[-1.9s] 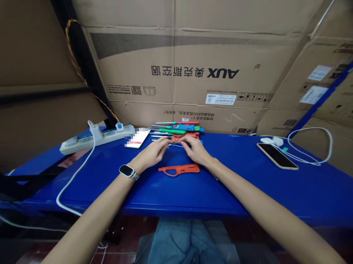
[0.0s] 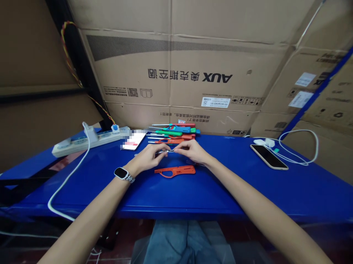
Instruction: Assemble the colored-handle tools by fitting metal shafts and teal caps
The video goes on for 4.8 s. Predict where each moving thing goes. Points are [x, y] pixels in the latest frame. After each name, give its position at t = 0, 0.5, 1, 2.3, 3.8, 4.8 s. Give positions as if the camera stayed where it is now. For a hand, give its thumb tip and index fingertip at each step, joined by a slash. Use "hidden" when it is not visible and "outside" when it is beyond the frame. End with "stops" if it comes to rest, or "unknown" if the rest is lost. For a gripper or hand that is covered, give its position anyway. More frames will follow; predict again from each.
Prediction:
metal shaft with attached wires: [162, 152] [161, 152] [163, 154] [158, 148] [156, 163] [144, 167]
left hand: [167, 154]/[170, 153] [167, 152]/[171, 150] [170, 155]/[172, 154] [166, 149]/[169, 146] [164, 165]/[165, 161] [173, 175]/[174, 178]
right hand: [174, 151]/[172, 152] [175, 151]/[176, 152] [172, 154]/[173, 155] [180, 161]/[180, 154] [178, 172]/[180, 175] [179, 172]/[181, 175]

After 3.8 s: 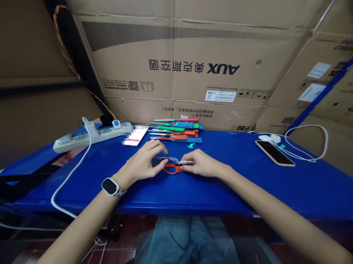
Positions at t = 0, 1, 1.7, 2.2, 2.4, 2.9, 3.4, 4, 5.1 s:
red plastic handle shell: [176, 169] [179, 171] [181, 168] [185, 170] [185, 170] [187, 170] [184, 170] stops
metal shaft with attached wires: [159, 158] [146, 162] [148, 160] stops
left hand: [167, 160]/[168, 157] [176, 171]/[177, 174] [178, 176]/[181, 177] [180, 167]/[182, 164] [181, 161]/[183, 156] [184, 167]/[186, 166] [184, 174]/[183, 167] [188, 173]/[184, 162] [184, 174]/[186, 164]
right hand: [181, 168]/[183, 170] [182, 168]/[184, 171] [182, 164]/[182, 166] [187, 160]/[182, 161] [187, 159]/[182, 160] [187, 160]/[185, 160] [188, 165]/[188, 165] [190, 165]/[188, 163] [190, 167]/[185, 167]

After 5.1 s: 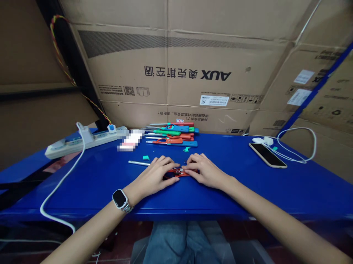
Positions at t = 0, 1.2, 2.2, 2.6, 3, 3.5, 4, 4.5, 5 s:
metal shaft with attached wires: [143, 164] [135, 169] [125, 177] [119, 181] [121, 181] [164, 172] stops
left hand: [179, 179]/[182, 168] [170, 166]/[172, 169] [167, 172]/[166, 174] [164, 173]/[165, 177] [166, 171]/[167, 173] [162, 173]/[162, 178] stops
right hand: [185, 171]/[181, 171] [183, 171]/[181, 168] [177, 169]/[174, 171] stops

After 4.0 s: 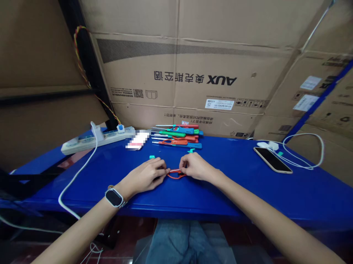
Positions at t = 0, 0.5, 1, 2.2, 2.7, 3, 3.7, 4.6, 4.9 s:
metal shaft with attached wires: [170, 171] [170, 171] [169, 171] [157, 174] [156, 173] [157, 172] [160, 172] [149, 166] [149, 167]
left hand: [167, 175]/[169, 176] [167, 174]/[169, 176] [166, 174]/[168, 176] [159, 176]/[166, 172] [160, 173]/[166, 174] [161, 172]/[167, 173] [160, 175]/[162, 179] [166, 168]/[166, 171] [166, 169]/[166, 171]
right hand: [183, 170]/[181, 172] [182, 170]/[181, 173] [182, 169]/[181, 172] [187, 176]/[179, 176] [170, 174]/[168, 171] [170, 170]/[166, 173] [167, 173]/[167, 175] [179, 180]/[177, 164] [179, 171]/[174, 170]

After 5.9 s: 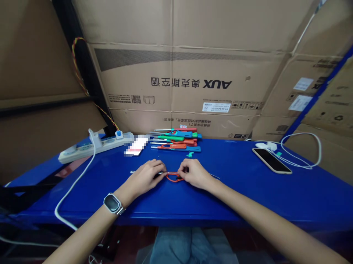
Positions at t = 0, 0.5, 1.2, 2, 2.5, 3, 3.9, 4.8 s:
red plastic handle shell: [178, 177] [178, 178] [179, 176] [179, 178] [179, 178] [178, 177] [178, 179] [186, 176]
metal shaft with attached wires: [148, 172] [154, 173] [163, 175] hidden hidden hidden hidden [146, 172]
left hand: [167, 173]/[168, 174] [169, 172]/[169, 177] [170, 173]/[173, 177] [171, 173]/[174, 176] [171, 172]/[175, 176] [172, 172]/[174, 176] [171, 173]/[174, 178] [183, 180]/[182, 183]
right hand: [181, 173]/[179, 176] [181, 172]/[179, 176] [181, 173]/[179, 175] [186, 173]/[182, 177] [186, 172]/[181, 176] [186, 173]/[180, 175] [187, 174]/[182, 177] [191, 184]/[187, 184]

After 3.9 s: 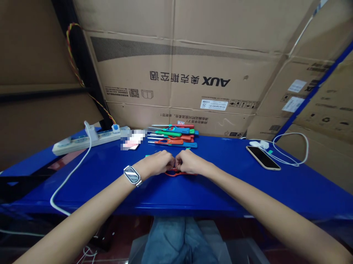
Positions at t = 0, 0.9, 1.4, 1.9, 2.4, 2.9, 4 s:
red plastic handle shell: [175, 172] [182, 170] stops
metal shaft with attached wires: hidden [143, 165] [162, 166] stops
teal plastic cap: [188, 149] [188, 149] [188, 149] [187, 150] [185, 149] [179, 150] [178, 156]
left hand: [168, 166]/[171, 171] [179, 173]/[178, 176] [177, 152]/[178, 153] [173, 152]/[173, 155] [174, 153]/[176, 152] [177, 150]/[176, 152] [175, 154]/[175, 155]
right hand: [183, 168]/[178, 171] [186, 177]/[183, 177] [192, 153]/[186, 153] [188, 153]/[185, 150] [184, 151]/[181, 149] [178, 150]/[178, 145] [176, 156]/[176, 153]

